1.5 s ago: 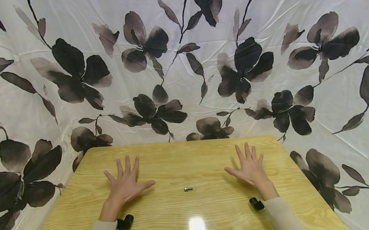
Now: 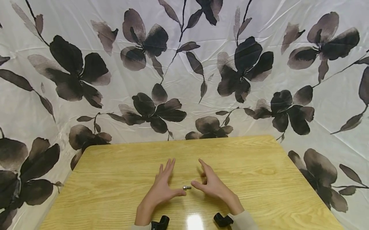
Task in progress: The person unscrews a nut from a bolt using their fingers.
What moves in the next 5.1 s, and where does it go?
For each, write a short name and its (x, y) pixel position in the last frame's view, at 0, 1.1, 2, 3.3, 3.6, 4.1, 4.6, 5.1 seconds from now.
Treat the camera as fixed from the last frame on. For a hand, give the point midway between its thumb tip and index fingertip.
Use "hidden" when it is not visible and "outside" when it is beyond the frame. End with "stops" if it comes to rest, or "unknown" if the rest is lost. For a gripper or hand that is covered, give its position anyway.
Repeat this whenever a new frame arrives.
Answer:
small silver bolt: (187, 188) (187, 188) (189, 184) (188, 169) stops
small silver nut: (186, 188) (186, 188) (188, 184) (187, 169) stops
left hand: (176, 173) (180, 184) (182, 183) (181, 169) stops
right hand: (190, 168) (185, 186) (184, 183) (182, 168) stops

